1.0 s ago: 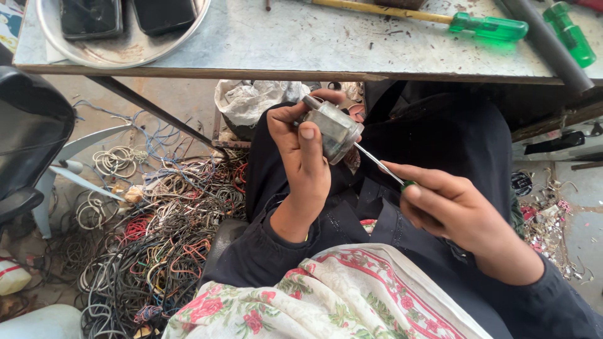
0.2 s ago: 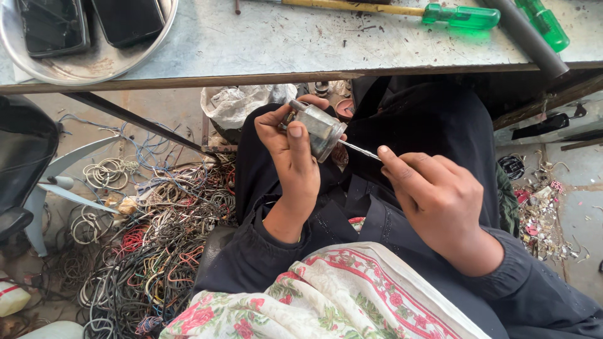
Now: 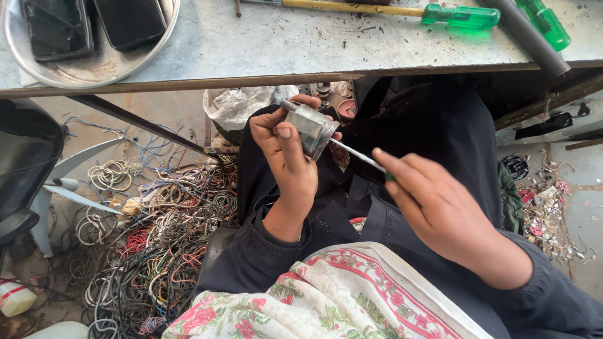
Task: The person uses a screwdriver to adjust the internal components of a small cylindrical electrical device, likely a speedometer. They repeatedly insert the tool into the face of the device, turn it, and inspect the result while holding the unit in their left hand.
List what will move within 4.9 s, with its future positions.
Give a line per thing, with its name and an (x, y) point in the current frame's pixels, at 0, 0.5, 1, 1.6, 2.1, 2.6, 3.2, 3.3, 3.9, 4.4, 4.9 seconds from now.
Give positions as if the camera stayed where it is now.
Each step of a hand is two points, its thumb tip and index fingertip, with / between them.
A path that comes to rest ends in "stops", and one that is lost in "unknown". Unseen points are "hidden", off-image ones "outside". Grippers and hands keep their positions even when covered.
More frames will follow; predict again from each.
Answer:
cylindrical metal speedometer with blue dial: (311, 130) (312, 131) (312, 130) (316, 131) (304, 124) (294, 115) (304, 115) (303, 114) (304, 113) (304, 115) (319, 122)
small green-handled screwdriver with steel shaft: (379, 168) (383, 164) (379, 163) (383, 169) (388, 112) (356, 20) outside outside outside outside (339, 154)
left hand: (285, 127)/(286, 115) (284, 127)/(286, 115) (283, 127)/(287, 114) (286, 125)/(293, 112) (265, 115)/(289, 101) (250, 104)/(279, 88) (261, 99)/(286, 93) (261, 99)/(286, 93) (261, 97)/(284, 93) (263, 103)/(285, 90) (285, 109)/(303, 104)
right hand: (388, 187)/(378, 154) (388, 177)/(375, 157) (381, 178)/(382, 153) (384, 181)/(379, 153) (381, 118)/(389, 106) (356, 31)/(360, 17) outside outside outside outside (342, 145)/(339, 128)

